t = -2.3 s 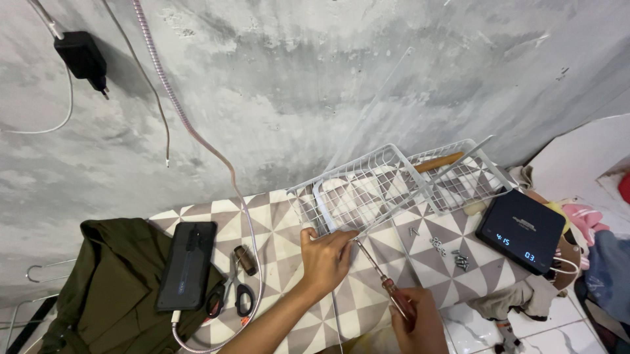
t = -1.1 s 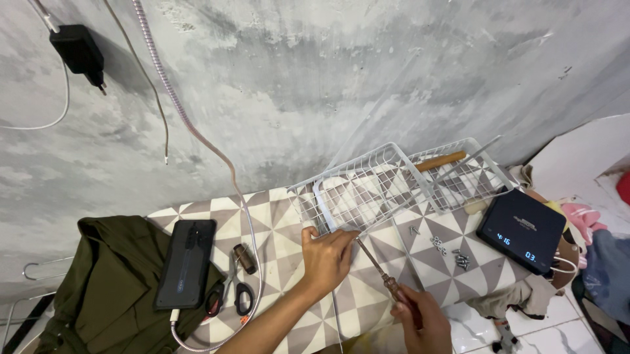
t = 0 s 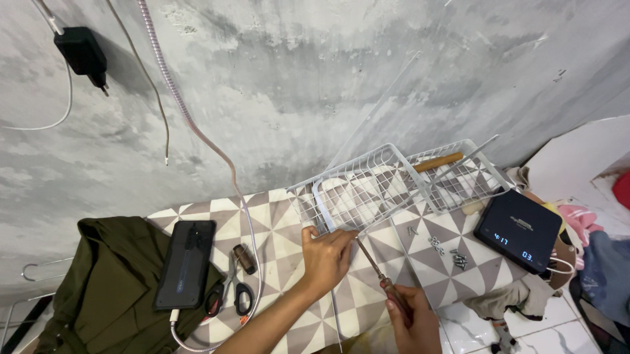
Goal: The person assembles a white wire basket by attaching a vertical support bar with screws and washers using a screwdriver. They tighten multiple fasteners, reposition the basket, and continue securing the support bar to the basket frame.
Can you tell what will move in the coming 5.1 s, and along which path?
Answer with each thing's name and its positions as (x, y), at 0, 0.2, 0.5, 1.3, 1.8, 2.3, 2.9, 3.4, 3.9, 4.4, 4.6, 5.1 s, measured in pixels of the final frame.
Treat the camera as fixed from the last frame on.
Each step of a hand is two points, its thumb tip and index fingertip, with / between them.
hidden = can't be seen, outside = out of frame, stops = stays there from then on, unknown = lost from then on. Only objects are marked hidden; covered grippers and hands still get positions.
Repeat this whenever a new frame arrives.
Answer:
white U-shaped support bar: (325, 210) (324, 210) (323, 210) (327, 212) (342, 210) (344, 210) (334, 208) (337, 206) (339, 205) (337, 200) (335, 195) (321, 192)
left hand: (348, 242)/(356, 235) (347, 241)/(356, 236) (348, 242)/(355, 237) (349, 246)/(357, 241) (353, 249)/(353, 246) (350, 247)/(351, 240) (345, 243)/(344, 240) (344, 241)/(339, 238) (345, 241)/(341, 239) (341, 237)/(337, 234) (340, 236)/(335, 233) (330, 232)/(323, 229)
right hand: (390, 301)/(397, 289) (392, 302)/(394, 291) (394, 301)/(397, 291) (396, 262)/(402, 231) (381, 221)/(378, 223) (366, 224)/(363, 228) (412, 249)/(410, 225) (444, 286)/(442, 273) (439, 289)/(439, 275) (416, 263)/(417, 252) (401, 239)/(403, 229) (392, 204)/(399, 205)

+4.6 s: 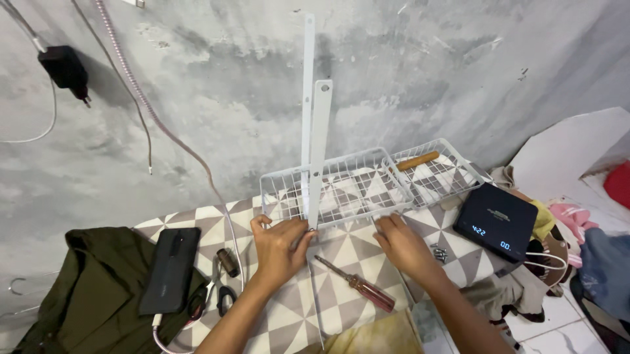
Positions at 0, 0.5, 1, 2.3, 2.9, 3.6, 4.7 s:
white wire basket: (334, 190) (321, 177) (319, 169) (313, 151) (319, 138) (314, 129) (323, 173)
white U-shaped support bar: (307, 194) (290, 187) (290, 179) (284, 159) (290, 155) (285, 149) (295, 181)
white U-shaped support bar: hidden hidden hidden (462, 181) (491, 199) (471, 221) (359, 196)
left hand: (313, 232)/(309, 229) (300, 225)/(293, 222) (295, 220)/(287, 219) (295, 203)/(285, 200) (300, 195)/(288, 195) (297, 187)/(286, 190) (306, 219)/(299, 217)
right hand: (377, 236)/(379, 227) (371, 205)/(378, 206) (431, 191)/(430, 171) (526, 201)/(530, 206) (522, 200)/(530, 203) (487, 200)/(501, 212) (388, 190)/(383, 197)

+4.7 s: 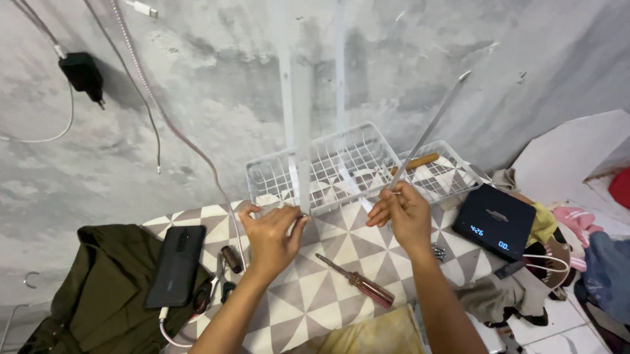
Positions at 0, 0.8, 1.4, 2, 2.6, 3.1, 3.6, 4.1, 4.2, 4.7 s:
white wire basket: (323, 172) (323, 198) (317, 200) stops
white U-shaped support bar: (296, 180) (298, 202) stops
white U-shaped support bar: (358, 195) (344, 208) (343, 207) (343, 208) (339, 199) stops
left hand: (306, 216)/(299, 214) (310, 235)/(306, 232) (303, 230)/(297, 232) (318, 246)/(311, 235) (338, 230)/(343, 222) (344, 224)/(343, 220) stops
right hand: (387, 189)/(382, 196) (365, 212)/(359, 218) (361, 223)/(359, 229) (363, 222)/(355, 225) (362, 221)/(360, 215) (357, 219)/(358, 214) stops

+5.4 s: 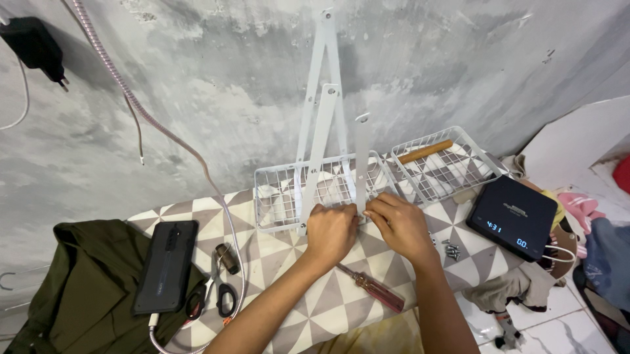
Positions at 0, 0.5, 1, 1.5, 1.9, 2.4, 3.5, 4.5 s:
small metal screw: hidden hidden hidden hidden hidden (453, 248) (361, 219) (359, 219)
right hand: (367, 212)/(369, 210) (366, 210)/(370, 210) (367, 211)/(370, 211) (378, 214)/(379, 204) (454, 235)/(459, 227) (444, 245)/(450, 242) (363, 221)/(369, 219) (360, 219)/(370, 209)

